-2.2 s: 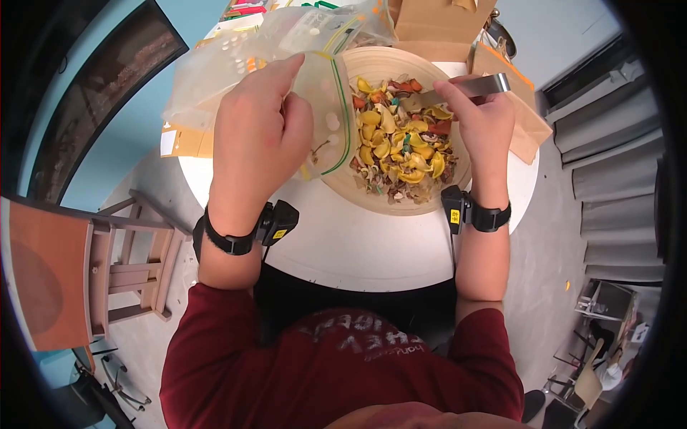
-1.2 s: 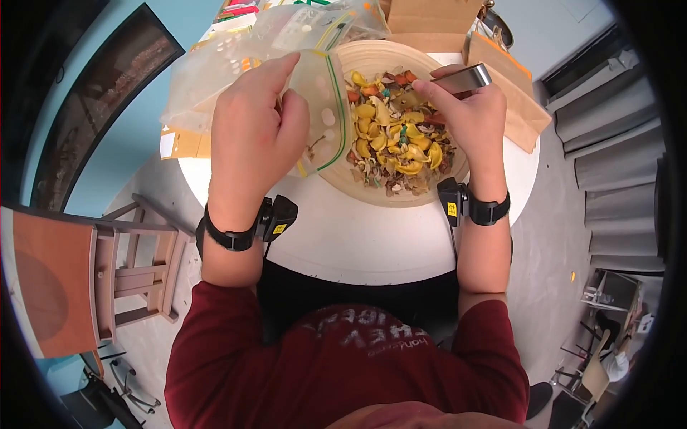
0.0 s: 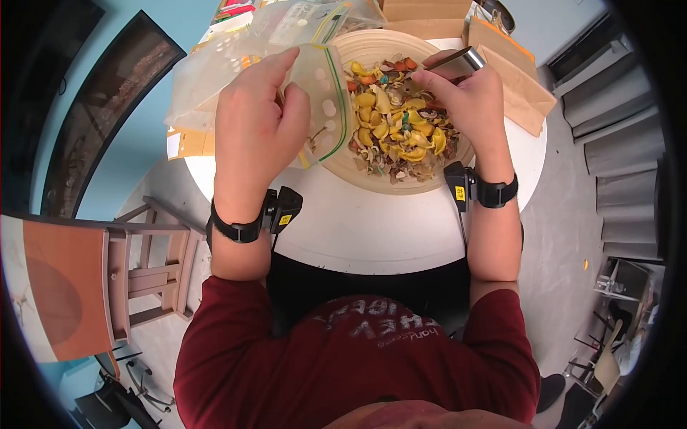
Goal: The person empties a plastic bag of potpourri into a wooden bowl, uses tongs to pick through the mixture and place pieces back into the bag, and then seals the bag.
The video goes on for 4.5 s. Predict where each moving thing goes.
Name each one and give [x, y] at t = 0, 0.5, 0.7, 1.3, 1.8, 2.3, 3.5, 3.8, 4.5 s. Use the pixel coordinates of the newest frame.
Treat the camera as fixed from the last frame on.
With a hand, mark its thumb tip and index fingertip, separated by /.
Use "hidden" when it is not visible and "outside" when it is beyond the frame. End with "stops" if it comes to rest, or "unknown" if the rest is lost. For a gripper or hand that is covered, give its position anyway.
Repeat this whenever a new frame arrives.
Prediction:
metal tongs: [447, 68] [458, 68] [425, 82] [465, 64] [459, 63] [460, 64] [443, 64] [449, 66] [451, 65]
right hand: [417, 75]/[426, 71] [448, 62]/[451, 53] [413, 81]/[414, 61] [450, 60]/[458, 60] [444, 62]/[448, 62] [444, 63]/[450, 61] [427, 63]/[433, 59] [432, 62]/[438, 58] [434, 62]/[439, 59]

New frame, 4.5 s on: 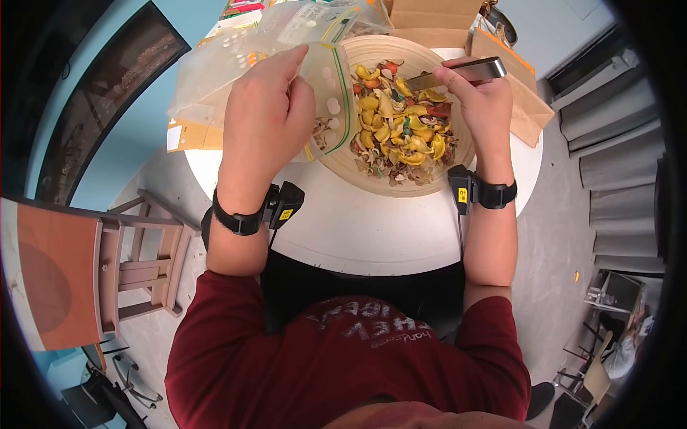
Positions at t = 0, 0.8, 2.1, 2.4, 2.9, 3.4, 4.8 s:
clear zip bag with green seal and orange dots: [315, 86] [298, 81] [289, 78] [308, 82] [296, 79] hidden [303, 79]
metal tongs: [455, 74] [437, 79] [432, 82] [447, 74] [432, 74] [421, 80] [409, 84]
left hand: [297, 83]/[305, 55] [271, 73]/[276, 43] [262, 69]/[263, 41] [290, 80]/[296, 51] [276, 82]/[282, 47] unknown
right hand: [439, 71]/[444, 68] [416, 83]/[423, 74] [412, 88]/[414, 76] [435, 74]/[437, 61] [419, 74]/[424, 64] [404, 79]/[413, 76] [403, 87]/[403, 68]

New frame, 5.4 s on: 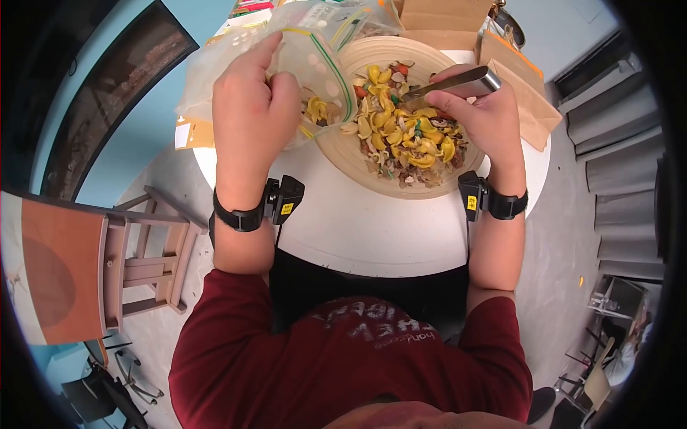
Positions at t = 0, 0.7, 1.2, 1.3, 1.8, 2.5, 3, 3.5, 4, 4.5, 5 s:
clear zip bag with green seal and orange dots: [303, 79] [314, 81] [307, 78] [308, 78] [309, 78] [312, 79] [315, 78] [315, 79] [311, 76] [283, 76] [296, 77]
metal tongs: [449, 85] [444, 83] [442, 82] [446, 82] [440, 82] [446, 84] [460, 83] [457, 85] [441, 80] [435, 90] [428, 92]
left hand: [276, 76]/[279, 41] [295, 82]/[303, 47] [283, 80]/[290, 42] [283, 78]/[291, 40] [286, 80]/[294, 42] [287, 76]/[298, 37] [296, 82]/[304, 48] [297, 83]/[303, 49] [290, 80]/[293, 45] [252, 70]/[249, 34] [269, 73]/[270, 40]
right hand: [433, 97]/[438, 86] [440, 92]/[443, 66] [431, 87]/[434, 79] [429, 89]/[432, 80] [421, 91]/[426, 79] [429, 89]/[433, 83] [442, 84]/[446, 78] [440, 84]/[445, 82] [433, 86]/[436, 63] [412, 101]/[419, 84] [413, 102]/[414, 84]

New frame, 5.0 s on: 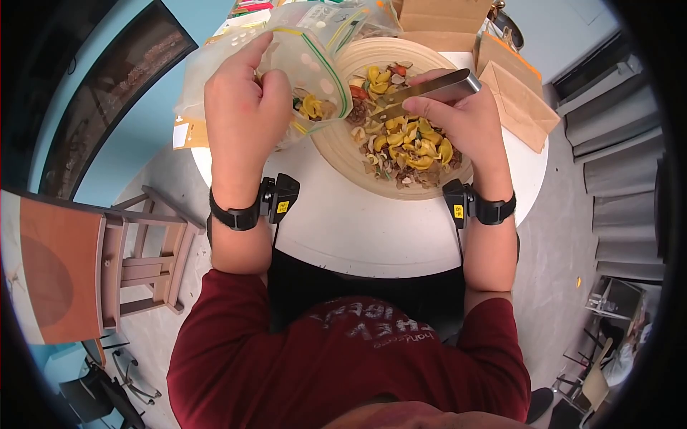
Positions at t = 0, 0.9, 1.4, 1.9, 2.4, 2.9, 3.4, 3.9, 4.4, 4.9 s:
clear zip bag with green seal and orange dots: [295, 77] [312, 79] [295, 75] [301, 77] [299, 76] [234, 72] [289, 72] [304, 75] [283, 71] [296, 74]
metal tongs: [426, 93] [457, 77] [433, 84] [434, 87] [435, 86] [451, 87] [436, 94] [438, 90] [446, 95] [436, 104]
left hand: [268, 73]/[269, 40] [290, 82]/[298, 47] [267, 72]/[269, 38] [276, 76]/[281, 43] [275, 74]/[276, 39] [189, 65]/[177, 40] [266, 73]/[264, 37] [295, 89]/[294, 44] [260, 72]/[248, 30] [274, 78]/[269, 32]
right hand: [411, 103]/[412, 85] [451, 79]/[453, 67] [421, 86]/[424, 76] [424, 86]/[427, 76] [430, 89]/[431, 68] [432, 86]/[437, 81] [414, 104]/[418, 93] [437, 90]/[434, 66] [430, 113]/[431, 92] [416, 122]/[420, 102]

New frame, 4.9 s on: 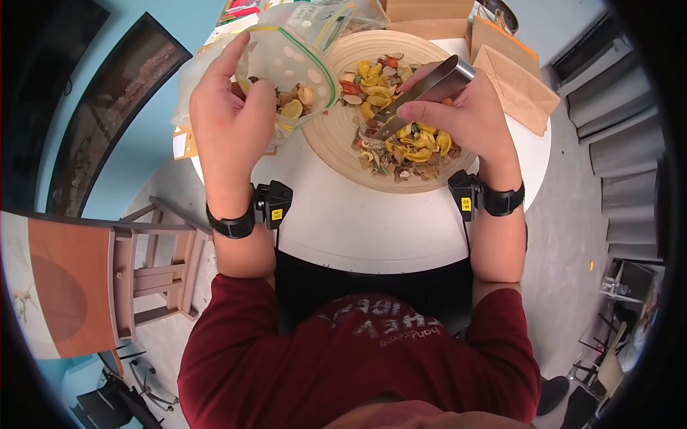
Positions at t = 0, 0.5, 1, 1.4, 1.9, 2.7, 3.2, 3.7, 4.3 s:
clear zip bag with green seal and orange dots: [279, 77] [287, 78] [297, 79] [296, 81] [297, 81] [295, 82] [287, 79] [291, 80] [280, 80]
metal tongs: [424, 93] [421, 93] [429, 89] [415, 89] [422, 88] [435, 76] [414, 87] [429, 79] [431, 94]
left hand: [257, 84]/[248, 39] [268, 91]/[267, 43] [285, 94]/[285, 47] [284, 93]/[283, 45] [285, 96]/[284, 49] [284, 99]/[288, 50] [270, 90]/[273, 40] [274, 92]/[277, 45] [259, 84]/[254, 43]
right hand: [405, 113]/[408, 93] [402, 112]/[404, 93] [407, 104]/[412, 87] [397, 102]/[403, 87] [402, 99]/[407, 88] [428, 82]/[426, 64] [398, 100]/[400, 86] [411, 86]/[413, 69] [414, 108]/[417, 94]

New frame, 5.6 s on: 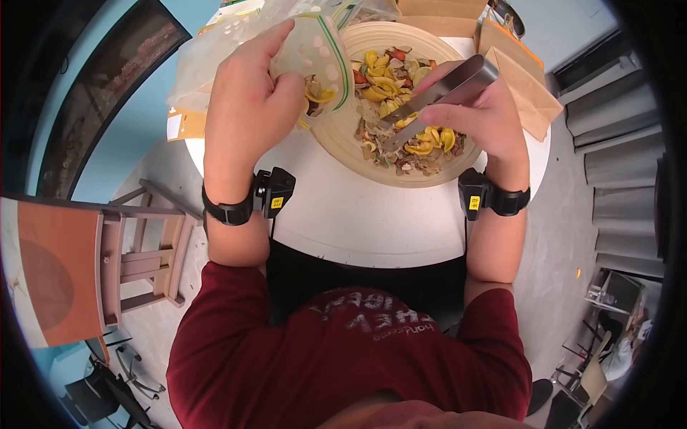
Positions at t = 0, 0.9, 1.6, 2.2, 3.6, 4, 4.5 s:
clear zip bag with green seal and orange dots: [303, 64] [302, 64] [307, 68] [277, 58] [260, 61] [286, 41] [272, 54]
metal tongs: [442, 97] [429, 94] [445, 73] [413, 77] [480, 59] [460, 62] [454, 76]
left hand: [286, 76]/[290, 30] [286, 73]/[288, 28] [292, 79]/[296, 35] [245, 56]/[244, 20] [211, 55]/[218, 22] [305, 69]/[274, 50] [210, 42]/[197, 52]
right hand: [425, 114]/[424, 93] [406, 111]/[410, 95] [435, 72]/[436, 55] [395, 88]/[397, 70] [470, 63]/[474, 54] [485, 66]/[484, 56] [480, 86]/[489, 73]

